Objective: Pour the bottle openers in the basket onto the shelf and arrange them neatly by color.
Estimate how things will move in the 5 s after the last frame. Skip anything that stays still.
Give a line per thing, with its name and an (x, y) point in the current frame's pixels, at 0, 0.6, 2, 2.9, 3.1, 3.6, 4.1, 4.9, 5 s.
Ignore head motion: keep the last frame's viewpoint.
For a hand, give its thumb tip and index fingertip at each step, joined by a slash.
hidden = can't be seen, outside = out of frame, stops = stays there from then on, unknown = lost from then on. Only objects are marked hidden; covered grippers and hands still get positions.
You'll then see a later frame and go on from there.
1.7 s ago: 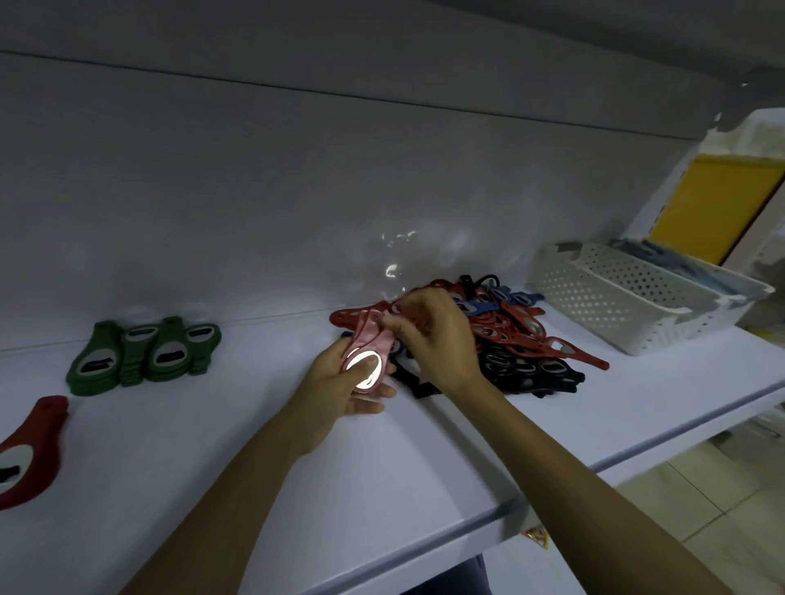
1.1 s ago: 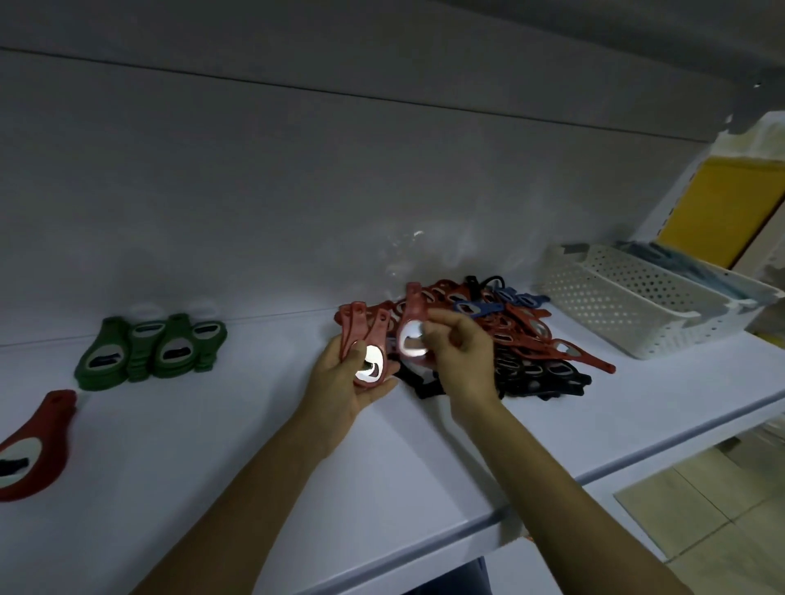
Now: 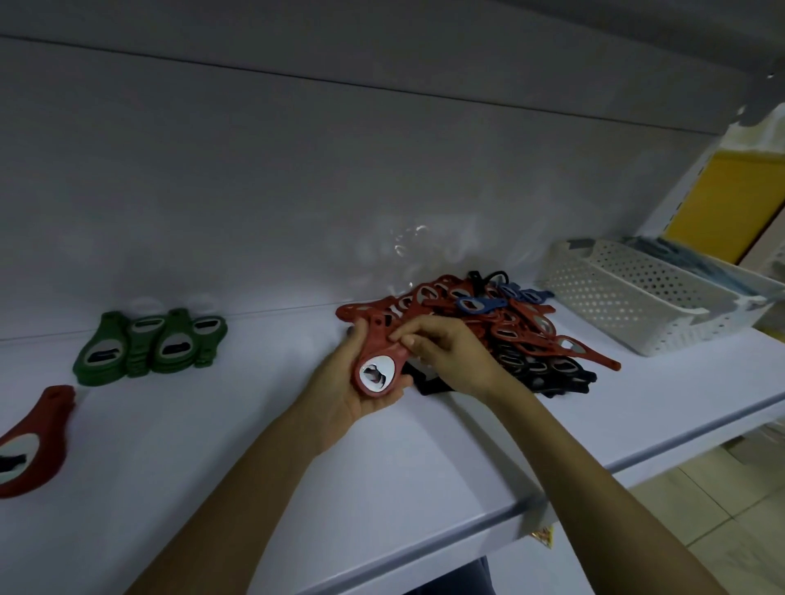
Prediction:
stack of red bottle openers: (379, 356) (369, 350) (403, 365) (246, 399) (191, 450) (135, 403) (89, 425) stops
left hand: (370, 322)/(396, 334) (370, 334)/(385, 336) (414, 389)/(415, 346) (253, 402)/(245, 400) (186, 435)/(189, 435) (7, 370)/outside (39, 407)/(43, 413) (28, 400)/(24, 406) (30, 371)/(20, 349)
right hand: (405, 337)/(394, 339) (450, 309)/(443, 322) (386, 340)/(384, 333) (265, 351)/(249, 365) (211, 424)/(195, 408) (123, 401)/(140, 389) (80, 413)/(102, 403) (81, 413)/(106, 400) (114, 393)/(122, 394)

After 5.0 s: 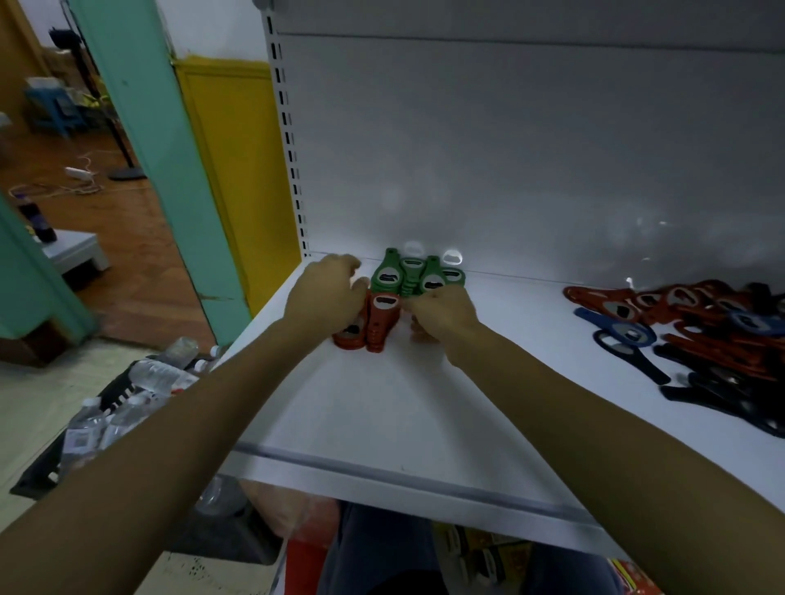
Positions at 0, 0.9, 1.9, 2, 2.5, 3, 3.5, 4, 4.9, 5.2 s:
stack of red bottle openers: hidden hidden (556, 296) (550, 290) (543, 290) (600, 318) (608, 331) (606, 325) (595, 324) (614, 327)
left hand: (364, 274)/(355, 259) (575, 309)/(583, 298) (553, 266)/(572, 285) (556, 285)/(565, 286) (554, 295)/(549, 277) (609, 324)/(616, 313) (619, 344)/(625, 318) (611, 301)/(625, 301) (614, 331)/(605, 303) (629, 333)/(631, 311)
right hand: (402, 304)/(406, 307) (614, 304)/(620, 315) (585, 284)/(567, 288) (583, 287)/(561, 298) (571, 283)/(591, 300) (675, 305)/(651, 312) (731, 338)/(722, 331) (647, 333)/(637, 342) (740, 311)/(723, 306) (662, 326)/(650, 326)

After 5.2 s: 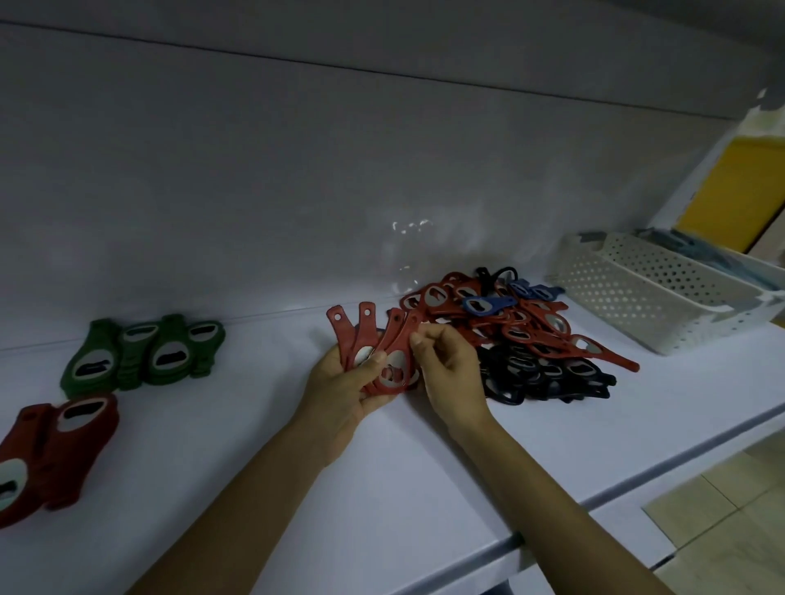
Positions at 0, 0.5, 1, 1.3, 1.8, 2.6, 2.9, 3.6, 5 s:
stack of red bottle openers: (378, 351) (344, 339) (367, 340) (370, 345) (362, 342) (371, 350) (363, 339) (290, 400) (157, 428)
left hand: (389, 356)/(388, 330) (366, 354)/(343, 314) (378, 353)/(365, 316) (384, 351)/(380, 323) (371, 346)/(372, 323) (389, 336)/(391, 318) (380, 369)/(372, 326) (306, 434)/(283, 395) (141, 427)/(126, 390)
right hand: (416, 337)/(407, 339) (383, 371)/(395, 370) (425, 333)/(424, 339) (408, 341)/(405, 342) (464, 334)/(462, 330) (394, 354)/(387, 344) (330, 348)/(342, 329) (249, 389)/(247, 397) (160, 414)/(138, 424)

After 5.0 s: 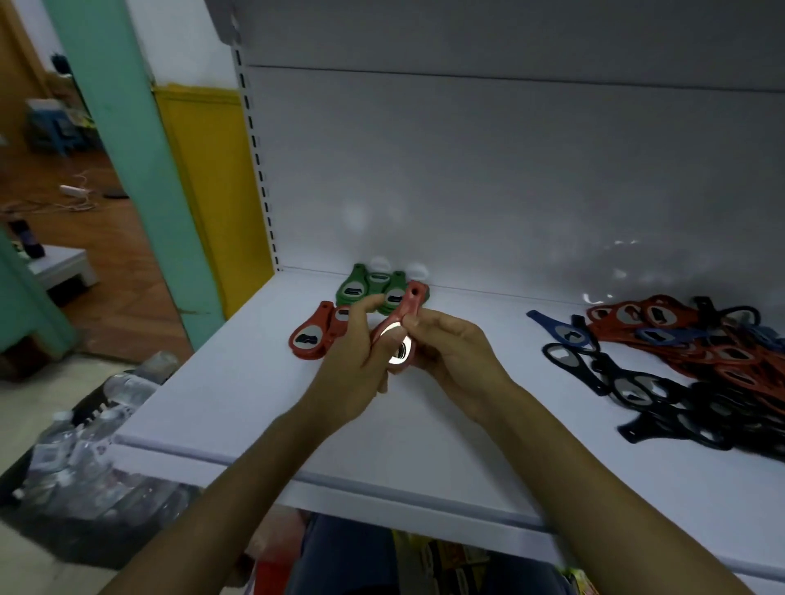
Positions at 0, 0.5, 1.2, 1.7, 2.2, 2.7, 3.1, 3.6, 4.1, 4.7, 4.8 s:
stack of red bottle openers: (399, 331) (368, 335) (368, 337) (366, 338) (366, 338) (366, 338) hidden hidden hidden hidden hidden
stack of red bottle openers: hidden hidden hidden hidden hidden hidden hidden (641, 336) (646, 333) (625, 329) (623, 328)
left hand: (399, 322)/(391, 299) (366, 364)/(358, 307) (363, 358)/(357, 309) (368, 362)/(363, 302) (576, 388)/(585, 330) (693, 374)/(705, 364) (661, 328)/(677, 347) (646, 336)/(667, 334) (635, 295)/(667, 322) (646, 330)/(650, 321) (640, 316)/(648, 320)
right hand: (408, 319)/(392, 323) (361, 323)/(373, 314) (369, 326)/(380, 328) (384, 324)/(390, 337) (592, 337)/(588, 349) (736, 381)/(761, 379) (735, 349)/(734, 353) (720, 367)/(734, 358) (691, 348)/(669, 338) (706, 348)/(696, 339) (704, 338)/(698, 335)

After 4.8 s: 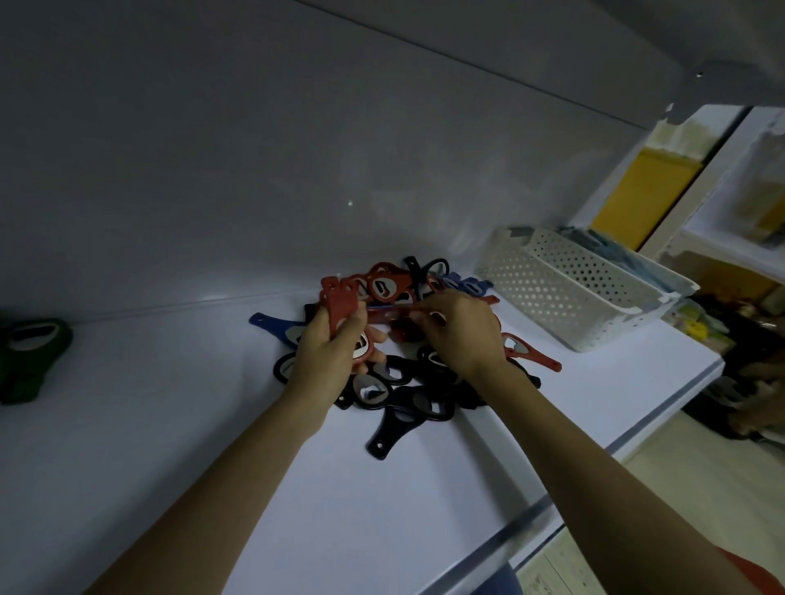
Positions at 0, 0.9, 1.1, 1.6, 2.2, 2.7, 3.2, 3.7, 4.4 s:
stack of red bottle openers: (348, 321) (342, 314) (349, 315) (352, 317) (322, 310) (328, 310) (307, 315) (315, 305) (176, 380)
left hand: (360, 305)/(369, 306) (356, 312)/(359, 297) (361, 315)/(356, 295) (373, 311)/(364, 292) (341, 313)/(341, 295) (349, 293)/(350, 289) (327, 311)/(327, 293) (328, 290)/(338, 287) (227, 410)/(196, 355)
right hand: (416, 307)/(412, 303) (409, 320)/(400, 303) (414, 274)/(415, 274) (379, 286)/(384, 280) (387, 319)/(374, 308) (365, 309)/(345, 305) (361, 339)/(373, 336) (346, 312)/(335, 310) (128, 356)/(130, 369)

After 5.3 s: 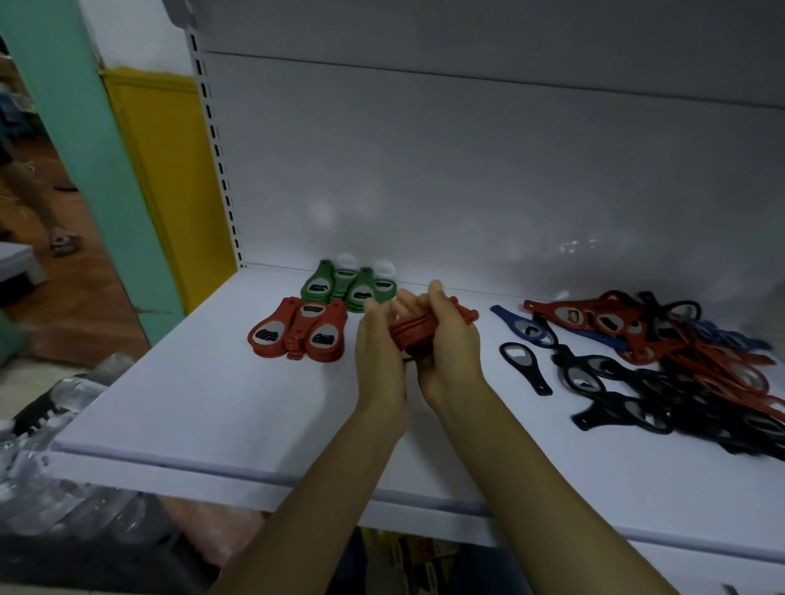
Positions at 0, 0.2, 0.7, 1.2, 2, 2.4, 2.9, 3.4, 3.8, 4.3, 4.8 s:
stack of red bottle openers: (423, 328) (422, 325) (401, 321) (400, 329) (358, 333) (350, 336) stops
red bottle opener: hidden hidden hidden hidden hidden (387, 341) (375, 336) (372, 348) (378, 352) (365, 321) (356, 331)
left hand: (381, 297)/(413, 305) (447, 327)/(420, 296) (400, 313)/(387, 311) (392, 278)/(385, 315) (333, 331)/(335, 316) (331, 331)/(332, 317) (347, 338)/(340, 316) (349, 338)/(339, 320) (349, 337)/(339, 316) (343, 325)/(338, 322) (347, 331)/(339, 311)
right hand: (425, 285)/(412, 299) (446, 279)/(427, 293) (425, 281)/(415, 299) (396, 319)/(401, 301) (361, 313)/(377, 327) (386, 326)/(382, 329) (372, 316)/(371, 325) (353, 316)/(374, 327) (384, 336)/(383, 332) (384, 297)/(386, 279) (397, 311)/(386, 314)

